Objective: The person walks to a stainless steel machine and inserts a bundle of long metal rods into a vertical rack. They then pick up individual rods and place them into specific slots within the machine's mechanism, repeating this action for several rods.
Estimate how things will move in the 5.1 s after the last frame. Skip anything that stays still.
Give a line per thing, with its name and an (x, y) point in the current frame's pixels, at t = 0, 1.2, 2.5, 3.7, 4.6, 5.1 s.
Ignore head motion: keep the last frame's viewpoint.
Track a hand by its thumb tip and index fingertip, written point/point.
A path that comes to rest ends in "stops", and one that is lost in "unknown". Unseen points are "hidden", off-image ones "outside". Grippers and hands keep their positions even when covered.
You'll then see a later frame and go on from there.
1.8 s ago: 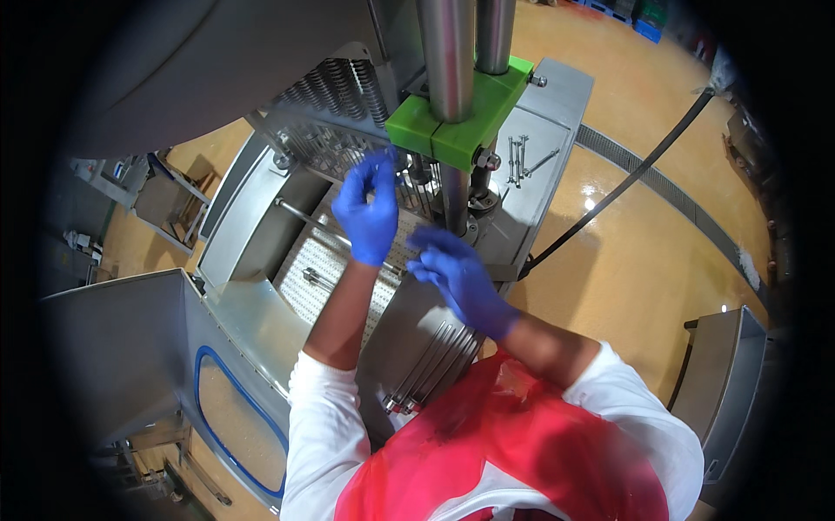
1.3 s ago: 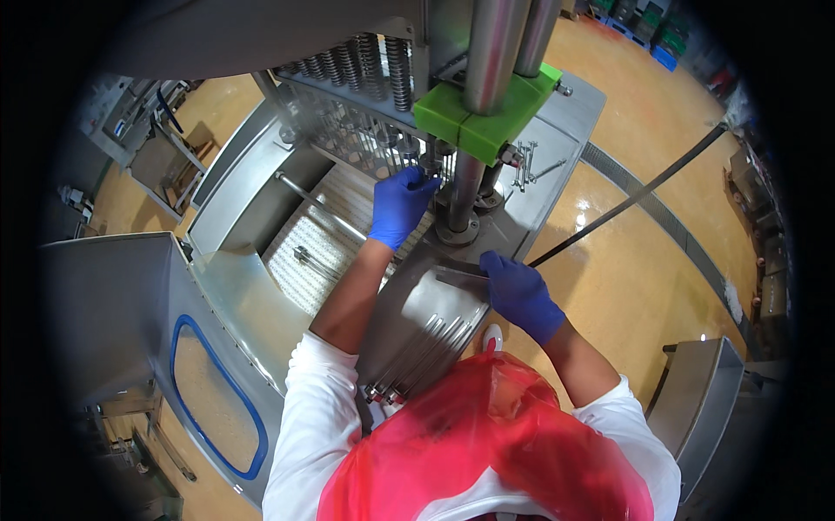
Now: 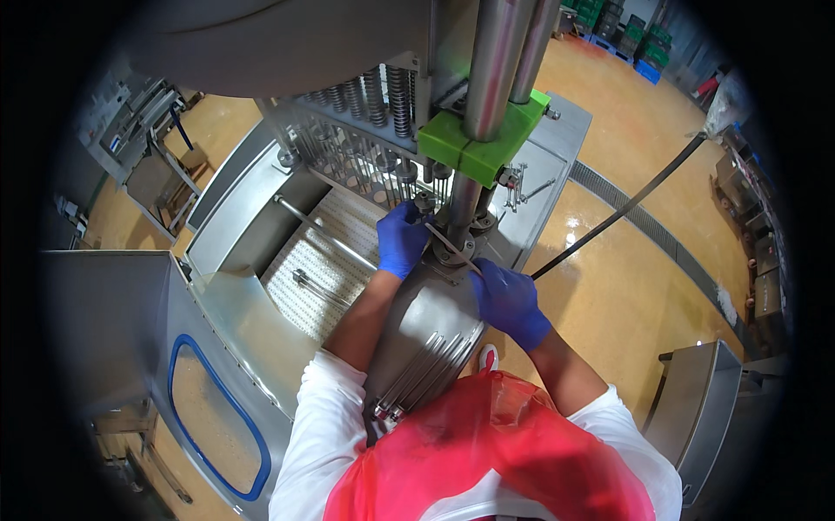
flat metal wrench: (453, 249) (455, 291) (456, 288) (441, 282) (423, 203) (426, 217)
metal rod cluster with round hub: (423, 207) (410, 196) (376, 185) (419, 188) stops
left hand: (430, 217)/(420, 210) (424, 199)/(412, 188) (401, 194)/(388, 180) (433, 200)/(423, 194) stops
right hand: (473, 275)/(478, 264) (479, 287)/(469, 268) (479, 284)/(473, 270) (476, 293)/(471, 275) (442, 235)/(450, 230) (440, 246)/(448, 240)

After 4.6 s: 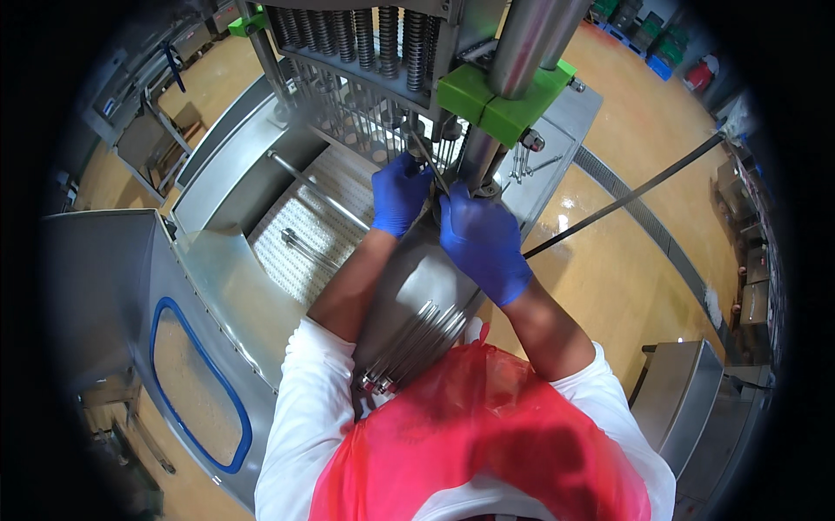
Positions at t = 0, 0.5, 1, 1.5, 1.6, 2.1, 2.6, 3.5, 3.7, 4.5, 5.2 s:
flat metal wrench: (429, 163) (430, 177) (426, 179) (435, 214) (445, 243) (446, 224) (404, 203) hidden hidden hidden (460, 270)
metal rod cluster with round hub: (420, 151) (420, 149) (419, 150) (429, 151) (427, 150) (430, 169) (435, 161) (430, 147) (436, 150) (436, 143) (437, 152)
left hand: (429, 167)/(420, 163) (433, 167)/(422, 157) (434, 167)/(425, 156) (438, 169)/(425, 169) (436, 171)/(422, 173) (432, 179)/(416, 182) (431, 159)/(424, 161) (399, 128)/(398, 111) (426, 63)/(429, 46) (427, 68)/(432, 73) (422, 68)/(418, 55)
right hand: (447, 197)/(455, 193) (443, 209)/(452, 204) (443, 211)/(453, 207) (464, 241)/(466, 226) (477, 262)/(475, 245) (459, 257)/(452, 227) (411, 195)/(422, 176) (422, 156)/(427, 153) (424, 153)/(428, 149) (413, 165)/(432, 143) (488, 260)/(477, 252)

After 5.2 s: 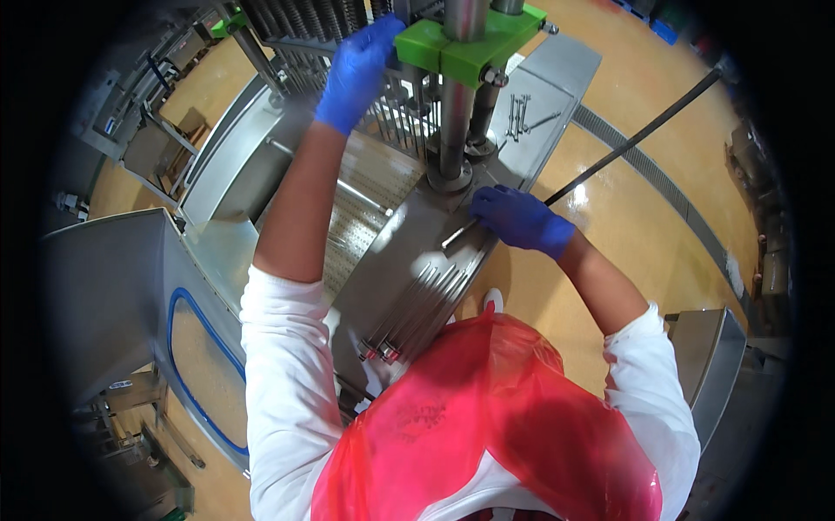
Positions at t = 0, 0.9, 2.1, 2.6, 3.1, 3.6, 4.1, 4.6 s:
flat metal wrench: (461, 233) (410, 172) (416, 136) (416, 123) (412, 120) (475, 227) (461, 227) (457, 228)
left hand: (394, 35)/(392, 26) (370, 150)/(359, 153) (420, 51)/(421, 19) (416, 55)/(418, 32) (419, 53)/(422, 25) (382, 234)/(369, 230) (367, 359)/(359, 338) (380, 359)/(368, 341)
right hand: (489, 221)/(477, 214) (406, 174)/(390, 179) (393, 140)/(397, 146) (381, 131)/(387, 134) (379, 129)/(384, 136) (495, 236)/(481, 213) (477, 231)/(466, 215) (463, 286)/(450, 283)

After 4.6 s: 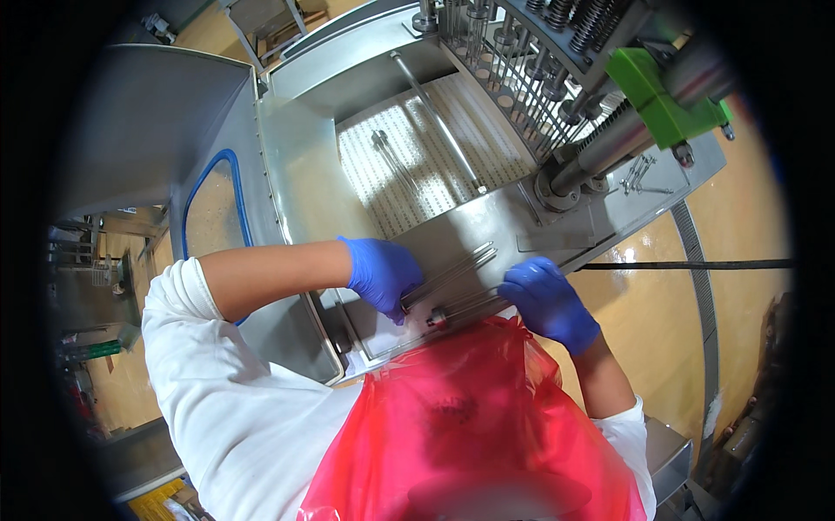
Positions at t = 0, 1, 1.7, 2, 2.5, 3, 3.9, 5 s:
flat metal wrench: (548, 241) (548, 241) (548, 241) (548, 241) (548, 241) (535, 241) (436, 47) hidden
metal rod cluster with round hub: (444, 276) (409, 18) (450, 24) (452, 31) (464, 24) (461, 24) (454, 28) hidden
left hand: (398, 322)/(394, 298) (438, 24)/(427, 19) (466, 31)/(456, 24) (467, 35)/(459, 30) (477, 31)/(468, 30) (473, 24)/(468, 23) (468, 11)/(466, 18) outside
right hand: (513, 298)/(505, 289) (547, 238)/(564, 219) (546, 239)/(564, 218) (544, 238)/(562, 219) (544, 235)/(564, 216) (539, 238)/(560, 216) (444, 40)/(446, 33) (457, 17)/(458, 18)

